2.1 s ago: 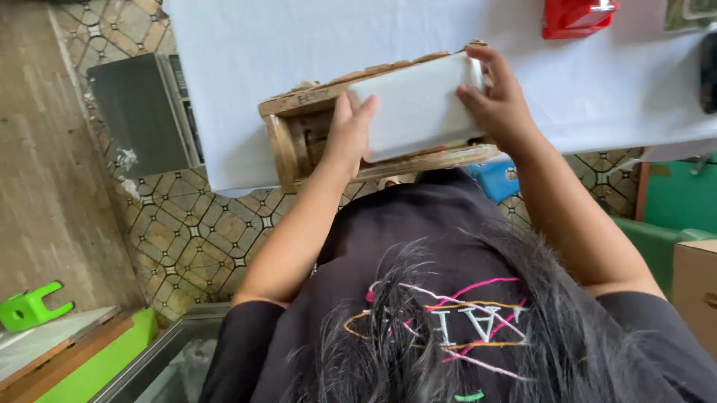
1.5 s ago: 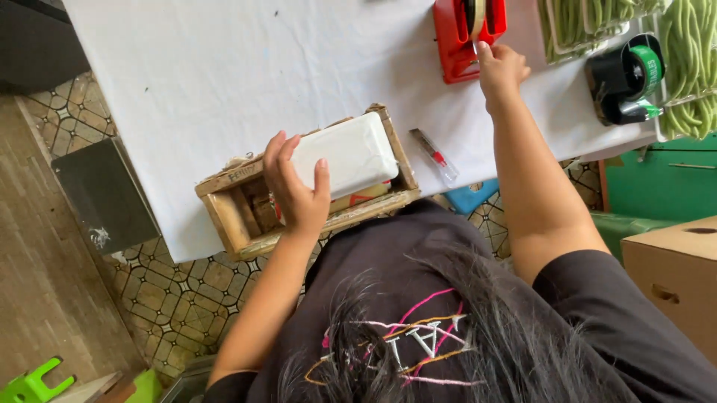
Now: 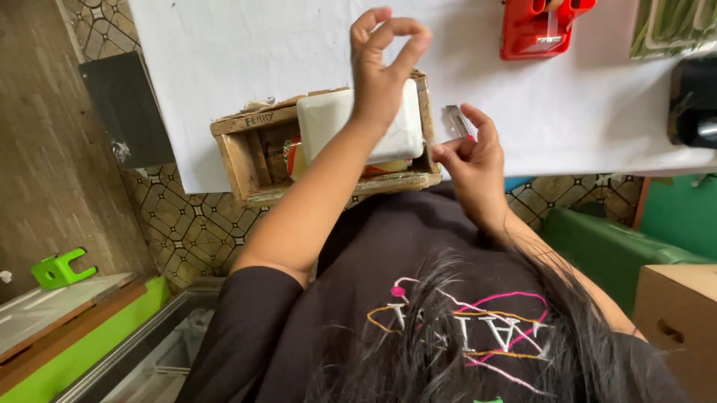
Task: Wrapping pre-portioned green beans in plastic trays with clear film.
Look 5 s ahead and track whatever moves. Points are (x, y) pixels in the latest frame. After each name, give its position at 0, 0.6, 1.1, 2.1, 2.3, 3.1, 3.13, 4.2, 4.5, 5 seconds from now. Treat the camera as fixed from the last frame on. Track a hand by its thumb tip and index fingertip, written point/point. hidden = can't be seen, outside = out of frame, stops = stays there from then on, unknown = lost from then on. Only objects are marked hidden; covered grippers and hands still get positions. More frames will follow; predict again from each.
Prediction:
left hand: (426, 39)/(423, 35) (392, 77)/(391, 82) (393, 77)/(373, 55) (372, 73)/(380, 57) (370, 82)/(381, 71) (503, 66)/(500, 65) (511, 65)/(506, 66) (359, 50)/(359, 48) (311, 98)/(313, 99) (313, 93)/(313, 100)
right hand: (436, 148)/(462, 110) (406, 161)/(428, 150) (403, 160)/(424, 145) (402, 157)/(421, 138) (427, 165)/(427, 134) (545, 55)/(541, 63) (544, 72)/(538, 80) (390, 151)/(410, 134) (334, 177)/(356, 169) (329, 169)/(347, 166)

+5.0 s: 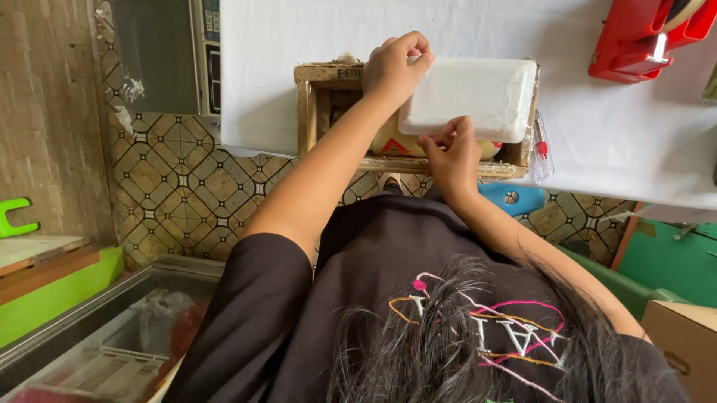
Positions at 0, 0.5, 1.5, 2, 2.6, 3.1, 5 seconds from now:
film-wrapped white tray of green beans: (467, 100) (465, 98) (458, 94) (453, 90) (528, 121) outside outside
left hand: (428, 55)/(426, 63) (424, 53)/(408, 40) (429, 95)/(398, 80) (385, 47)/(457, 2) (584, 33)/(601, 34) (662, 7)/outside outside
right hand: (421, 138)/(447, 138) (421, 140)/(445, 137) (510, 89)/(520, 81) (543, 152)/(535, 148) (622, 143)/(598, 103) outside (653, 299)/(611, 291)

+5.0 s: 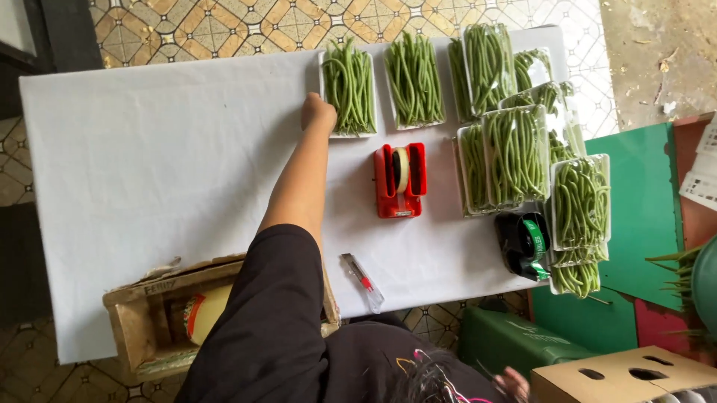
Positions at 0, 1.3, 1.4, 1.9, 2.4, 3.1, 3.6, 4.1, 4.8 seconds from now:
white tray of green beans: (348, 92) (286, 251) (285, 258) (289, 270) (289, 269) (284, 274) (288, 271) (316, 246) (377, 227)
left hand: (322, 105)/(317, 99) (173, 254)/(183, 208) (152, 236)/(200, 191) (244, 206)/(245, 206) (257, 215)/(252, 215) (265, 211)/(262, 222) (264, 228)/(268, 211) unknown
right hand: (535, 368)/(506, 365) (306, 236)/(288, 229) (305, 243)/(286, 236) (304, 253)/(287, 246) (306, 247)/(283, 247) (300, 251)/(277, 251) (304, 246)/(279, 243) (334, 232)/(298, 231) (395, 230)/(368, 216)

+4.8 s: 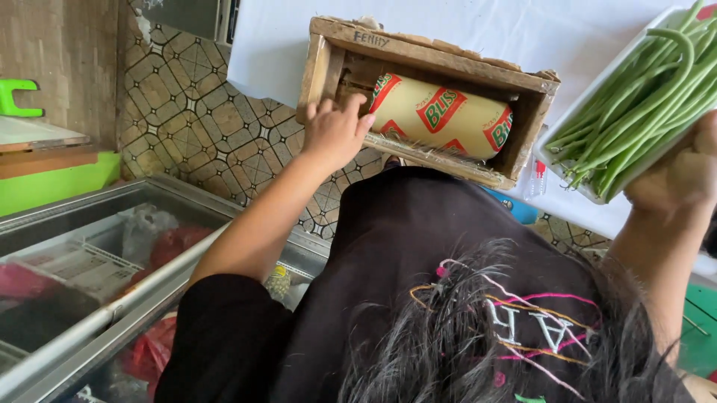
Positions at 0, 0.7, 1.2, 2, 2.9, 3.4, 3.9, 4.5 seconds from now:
white tray of green beans: (635, 106) (637, 111) (630, 113) (625, 111) (612, 116) (588, 86) (492, 40) (467, 52)
yellow roll of cling film: (440, 116) (440, 116) (452, 105) (460, 105) (455, 104) (453, 110) (465, 120) (464, 112)
left hand: (373, 114)/(364, 101) (384, 126)/(376, 94) (380, 116)/(393, 101) (404, 102)/(415, 91) (444, 108)/(444, 119) (446, 133)/(454, 136) (442, 210)/(450, 220) (451, 250)/(458, 255)
right hand: (715, 109)/(670, 80) outside/(674, 83) (706, 115)/(665, 85) (701, 114)/(656, 84) (685, 119)/(639, 92) (664, 61)/(616, 39) (560, 2)/outside (530, 31)/(491, 20)

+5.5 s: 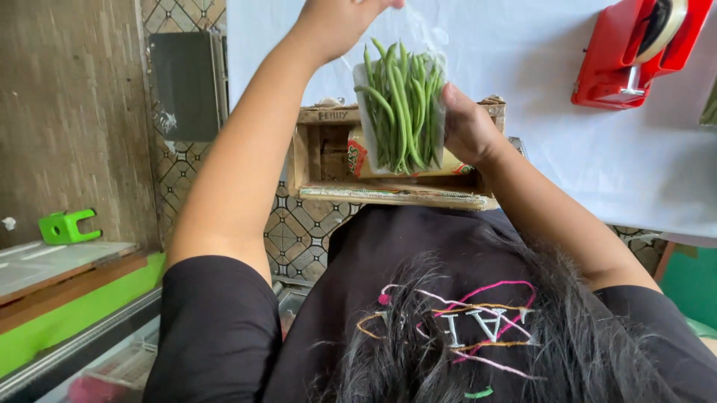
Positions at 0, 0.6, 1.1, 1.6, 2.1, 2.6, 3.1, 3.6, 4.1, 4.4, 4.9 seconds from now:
white tray of green beans: (402, 112) (401, 124) (400, 125) (403, 124) (405, 136) stops
right hand: (444, 84)/(413, 78) (442, 86)/(433, 100) (435, 80)/(413, 79) (437, 79)/(420, 76) (420, 61)/(422, 71) (443, 42)/(442, 55) (443, 45)/(443, 61) (443, 45)/(443, 59) (444, 43)/(443, 60) (442, 47)/(442, 65) (454, 58)/(453, 72)

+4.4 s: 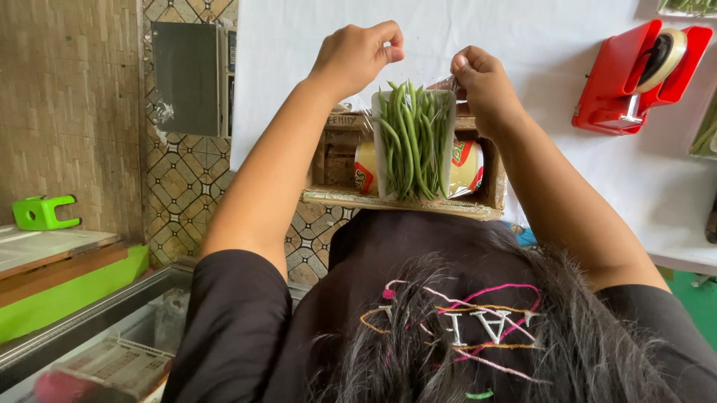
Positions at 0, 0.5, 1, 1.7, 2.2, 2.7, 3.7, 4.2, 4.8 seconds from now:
white tray of green beans: (413, 143) (416, 145) (420, 146) (425, 145) (426, 145) (429, 145) (426, 81) (426, 172) (417, 226)
yellow roll of cling film: (418, 169) (418, 169) (418, 169) (418, 169) (418, 169) (418, 169) (394, 159) (402, 162) (408, 164)
left hand: (397, 51)/(392, 55) (406, 62)/(401, 77) (406, 100)/(398, 109) (411, 97)/(420, 92) (362, 96)/(411, 98) (395, 125)/(407, 118) (375, 21)/(418, 39) (372, 135)/(394, 140) (367, 180)/(379, 184)
right hand: (456, 58)/(456, 75) (465, 70)/(464, 83) (455, 109)/(448, 105) (487, 103)/(455, 106) (476, 106)/(470, 129) (480, 118)/(462, 105) (481, 19)/(472, 15) (477, 116)/(451, 133) (464, 186)/(451, 189)

